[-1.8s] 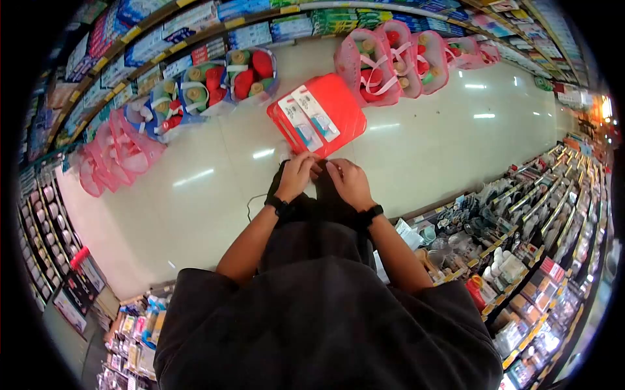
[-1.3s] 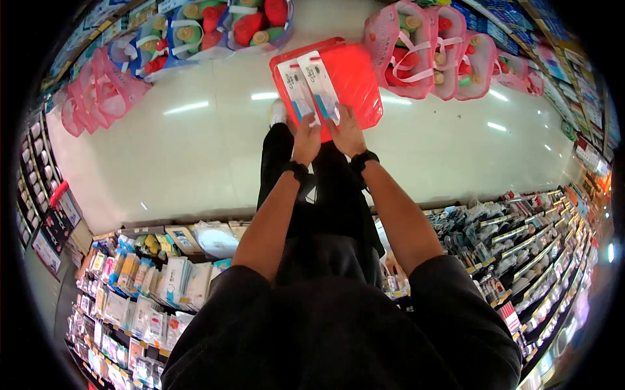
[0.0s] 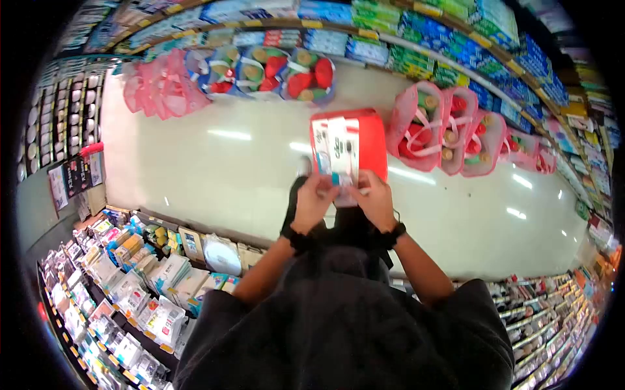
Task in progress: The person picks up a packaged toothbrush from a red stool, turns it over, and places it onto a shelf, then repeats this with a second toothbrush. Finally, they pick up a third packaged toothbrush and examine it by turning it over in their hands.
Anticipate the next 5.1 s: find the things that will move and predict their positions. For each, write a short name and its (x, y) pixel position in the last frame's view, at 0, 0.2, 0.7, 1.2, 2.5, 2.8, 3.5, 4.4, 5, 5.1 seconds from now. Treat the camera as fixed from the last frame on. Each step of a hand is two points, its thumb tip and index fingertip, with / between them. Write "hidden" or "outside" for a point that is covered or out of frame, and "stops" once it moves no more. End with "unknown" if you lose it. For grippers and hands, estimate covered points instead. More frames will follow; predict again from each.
white and teal packaged toothbrush: (344, 162) (326, 178) (190, 234) (136, 254) (78, 204) (72, 191) (62, 154) (58, 127) (60, 120) (60, 119)
left hand: (337, 188)/(331, 180) (318, 219)/(313, 209) (178, 288)/(164, 272) (140, 292)/(130, 282) (76, 220)/(72, 218) (70, 210)/(66, 207) (57, 176)/(53, 171) (52, 144)/(49, 139) (54, 136)/(52, 130) (53, 135)/(52, 129)
right hand: (347, 187)/(357, 173) (327, 215)/(341, 201) (187, 283)/(191, 273) (138, 290)/(135, 280) (74, 216)/(70, 208) (68, 208)/(65, 199) (57, 174)/(55, 167) (51, 144)/(50, 137) (52, 138)/(51, 132) (52, 138)/(51, 131)

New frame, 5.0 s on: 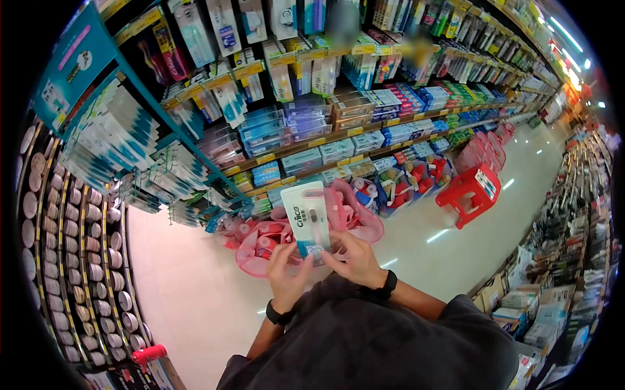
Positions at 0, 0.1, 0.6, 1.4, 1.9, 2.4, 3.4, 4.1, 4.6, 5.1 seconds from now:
white and teal packaged toothbrush: (310, 222) (308, 220) (327, 182) (310, 91) (258, 24) (252, 21) (252, 15) (251, 10) stops
left hand: (310, 257)/(297, 241) (309, 254)/(297, 238) (324, 220)/(314, 207) (314, 132)/(303, 113) (262, 55)/(250, 47) (252, 46)/(243, 40) (248, 38)/(242, 30) (253, 29)/(241, 23) (256, 21)/(245, 20) (258, 23)/(248, 23)
right hand: (321, 255)/(328, 232) (320, 254)/(328, 230) (338, 217)/(346, 195) (331, 122)/(332, 104) (274, 50)/(279, 40) (263, 43)/(270, 33) (261, 32)/(268, 24) (260, 23)/(266, 17) (257, 19)/(263, 10) (258, 25)/(264, 13)

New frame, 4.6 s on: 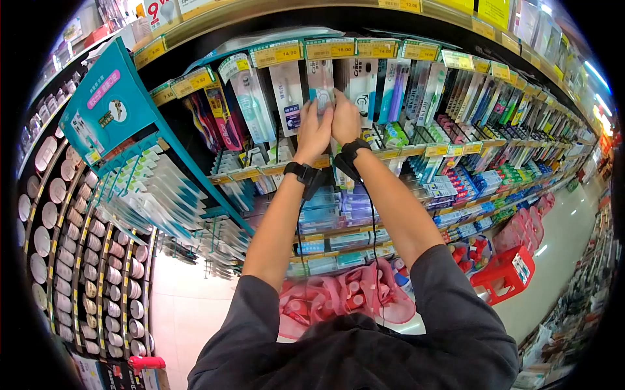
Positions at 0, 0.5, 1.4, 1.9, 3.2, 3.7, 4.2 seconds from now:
left hand: (330, 109)/(315, 99) (331, 110)/(318, 102) (381, 307)/(386, 303) (479, 355)/(488, 339) (553, 309)/(556, 299) (567, 299)/(568, 292) (582, 290)/(582, 282)
right hand: (330, 102)/(336, 89) (329, 108)/(336, 92) (399, 314)/(401, 306) (486, 356)/(499, 340) (547, 311)/(561, 302) (561, 301)/(570, 296) (576, 291)/(582, 282)

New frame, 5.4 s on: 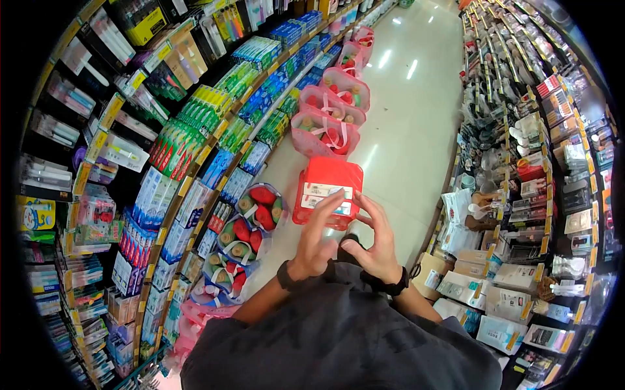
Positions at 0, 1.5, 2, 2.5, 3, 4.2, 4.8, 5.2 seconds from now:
white and teal packaged toothbrush: (318, 203) (318, 203) (318, 205) (324, 203) (326, 190) (424, 139) (447, 163) (424, 251)
left hand: (336, 242)/(341, 195) (329, 200)/(330, 204) (327, 215)/(330, 216) (328, 208)/(329, 213) (331, 202)/(323, 203) (437, 166)/(426, 159) (467, 187)/(459, 182) (447, 270)/(436, 276)
right hand: (340, 242)/(360, 196) (334, 199)/(333, 194) (326, 205)/(325, 196) (332, 204)/(333, 200) (334, 191)/(335, 188) (442, 162)/(439, 147) (463, 181)/(460, 165) (449, 258)/(445, 245)

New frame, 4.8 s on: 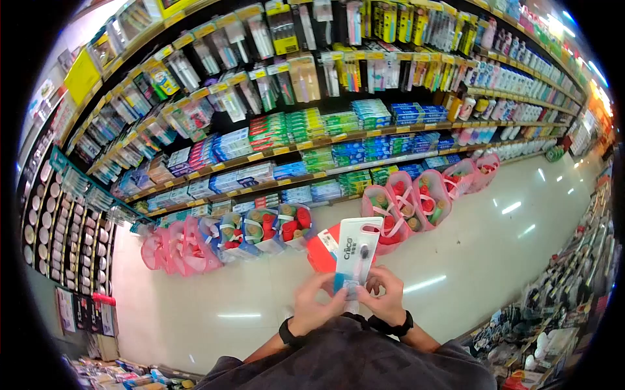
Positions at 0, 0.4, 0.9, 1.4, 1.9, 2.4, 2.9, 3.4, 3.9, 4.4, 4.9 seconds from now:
white and teal packaged toothbrush: (354, 259) (253, 276) (155, 305) (135, 326) (125, 332) (123, 308) (132, 266) (125, 267) (120, 284) (106, 322) (110, 347)
left hand: (345, 290)/(336, 274) (253, 306)/(240, 293) (161, 329)/(151, 321) (147, 342)/(138, 339) (138, 346)/(130, 345) (132, 323)/(125, 321) (137, 283)/(131, 282) (128, 280)/(121, 279) (126, 297)/(120, 298) (113, 331)/(110, 333) (117, 354)/(113, 356)
right hand: (355, 288)/(364, 271) (265, 304)/(266, 286) (169, 325)/(164, 312) (144, 338)/(135, 326) (134, 341)/(124, 332) (130, 318)/(122, 307) (144, 278)/(138, 267) (140, 275)/(129, 265) (133, 291)/(123, 282) (116, 326)/(106, 320) (117, 348)/(109, 344)

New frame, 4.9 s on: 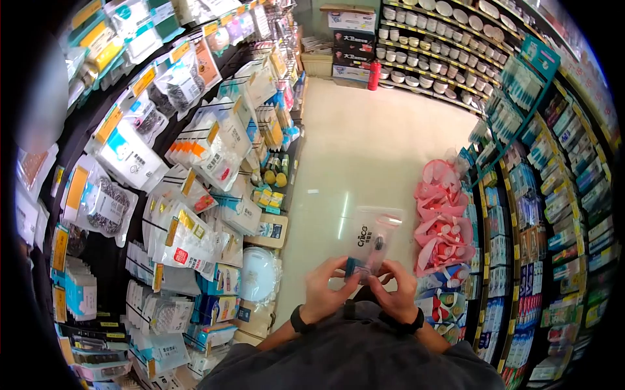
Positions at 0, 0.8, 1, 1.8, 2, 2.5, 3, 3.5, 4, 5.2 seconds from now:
white and teal packaged toothbrush: (370, 245) (330, 244) (330, 243) (358, 240) (372, 238) (438, 222) (453, 214) (446, 209) (439, 205) (362, 184)
left hand: (358, 273)/(351, 256) (321, 279)/(309, 262) (320, 280)/(306, 263) (346, 275)/(335, 259) (359, 273)/(350, 256) (427, 254)/(420, 236) (451, 245)/(442, 230) (446, 237)/(436, 225) (440, 233)/(431, 220) (361, 214)/(352, 197)
right hand: (369, 277)/(379, 260) (336, 279)/(340, 260) (337, 280)/(341, 260) (359, 274)/(365, 255) (371, 272)/(379, 252) (434, 255)/(444, 235) (451, 249)/(458, 229) (449, 242)/(454, 222) (443, 237)/(449, 218) (370, 217)/(379, 196)

